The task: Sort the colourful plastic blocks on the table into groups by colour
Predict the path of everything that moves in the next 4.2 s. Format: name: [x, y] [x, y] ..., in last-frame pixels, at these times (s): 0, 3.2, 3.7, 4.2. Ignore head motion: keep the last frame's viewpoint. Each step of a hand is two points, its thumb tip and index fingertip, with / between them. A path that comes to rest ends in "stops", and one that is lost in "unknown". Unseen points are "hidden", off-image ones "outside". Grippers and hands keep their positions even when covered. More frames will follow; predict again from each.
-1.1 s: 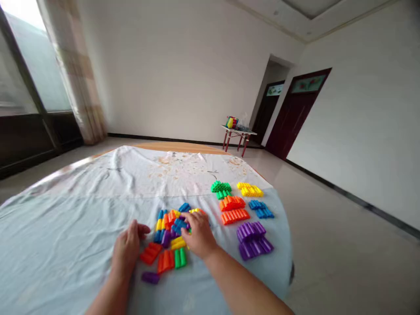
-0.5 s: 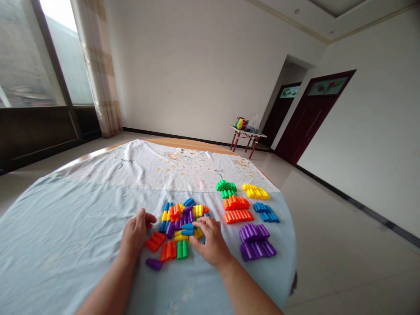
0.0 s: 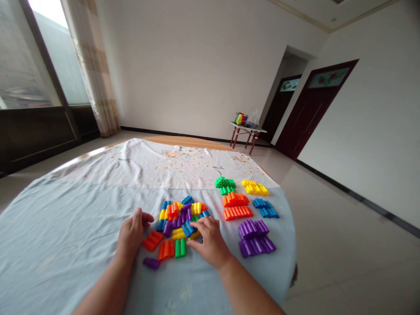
blue ridged plastic block: [189, 228] [268, 209] [266, 209] hidden
right hand: [188, 243]/[190, 225] [273, 213]/[270, 207] [270, 212]/[266, 208] [257, 204]/[251, 199]

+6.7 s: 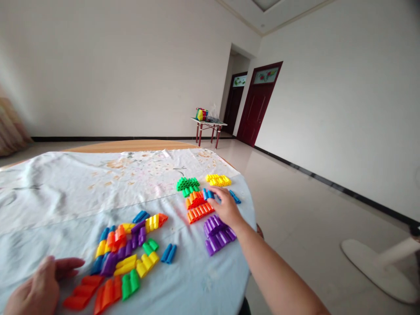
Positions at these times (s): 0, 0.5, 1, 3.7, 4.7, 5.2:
blue ridged plastic block: [209, 194] [232, 195] [232, 195] hidden hidden hidden
green ridged plastic block: [150, 247] [150, 247] [150, 247] [150, 247] [151, 244] [160, 230]
right hand: [211, 199]/[208, 189] [239, 199]/[233, 192] [238, 194]/[230, 189] [226, 183]/[220, 182] [151, 251]/[150, 237] [160, 235]/[161, 223]

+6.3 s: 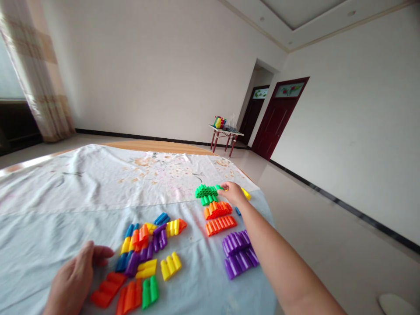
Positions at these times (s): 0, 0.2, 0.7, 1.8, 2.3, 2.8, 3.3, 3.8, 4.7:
green ridged plastic block: [219, 188] [218, 189] [208, 187] stops
yellow three-tube plastic block: [171, 265] [171, 265] [171, 265] [170, 267] [174, 259] [175, 253] [215, 186] [221, 187] [208, 183]
right hand: [219, 192]/[219, 188] [219, 193]/[219, 189] [210, 188]/[210, 187] [168, 276]/[164, 254] [176, 270]/[170, 248] [178, 262]/[172, 244] [217, 192]/[212, 183] [222, 191]/[219, 185] [211, 187]/[206, 182]

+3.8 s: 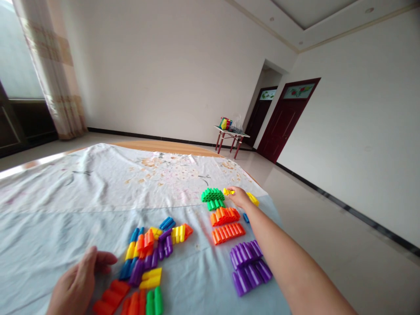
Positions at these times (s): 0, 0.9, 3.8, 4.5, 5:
yellow three-tube plastic block: [228, 192] [215, 187] hidden [238, 193] [238, 193]
orange ridged plastic block: [188, 231] [188, 231] [188, 231] [190, 241] [191, 248]
yellow three-tube plastic block: [178, 234] [178, 234] [178, 234] [179, 239] [179, 249]
right hand: [229, 195]/[226, 189] [218, 191]/[213, 185] [229, 184]/[222, 180] [181, 247]/[172, 234] [187, 262]/[180, 241]

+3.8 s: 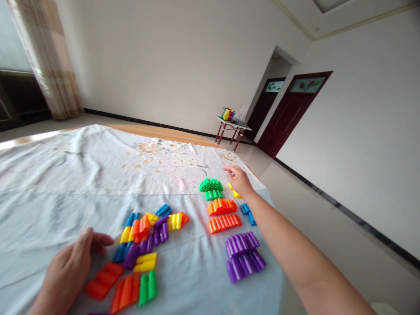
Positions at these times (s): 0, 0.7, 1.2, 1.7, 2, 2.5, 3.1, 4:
orange ridged plastic block: [184, 219] [186, 228] [188, 236] [183, 255] [183, 256] [198, 247] [231, 197] [228, 199]
yellow three-tube plastic block: [175, 221] [175, 226] [174, 237] [173, 241] stops
right hand: [230, 175]/[222, 171] [177, 234]/[168, 222] [183, 249]/[177, 229] [184, 269]/[181, 241] [185, 268]/[179, 253] [200, 262]/[197, 240] [233, 205]/[228, 194] [230, 206]/[228, 193]

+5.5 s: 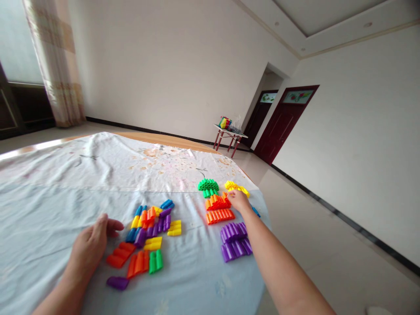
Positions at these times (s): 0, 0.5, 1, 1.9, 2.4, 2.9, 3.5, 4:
right hand: [229, 196]/[227, 194] [227, 197]/[224, 192] [226, 195]/[223, 193] [185, 231]/[180, 226] [177, 238]/[176, 222] [166, 246]/[177, 223] [163, 251]/[175, 226] [168, 246]/[174, 226]

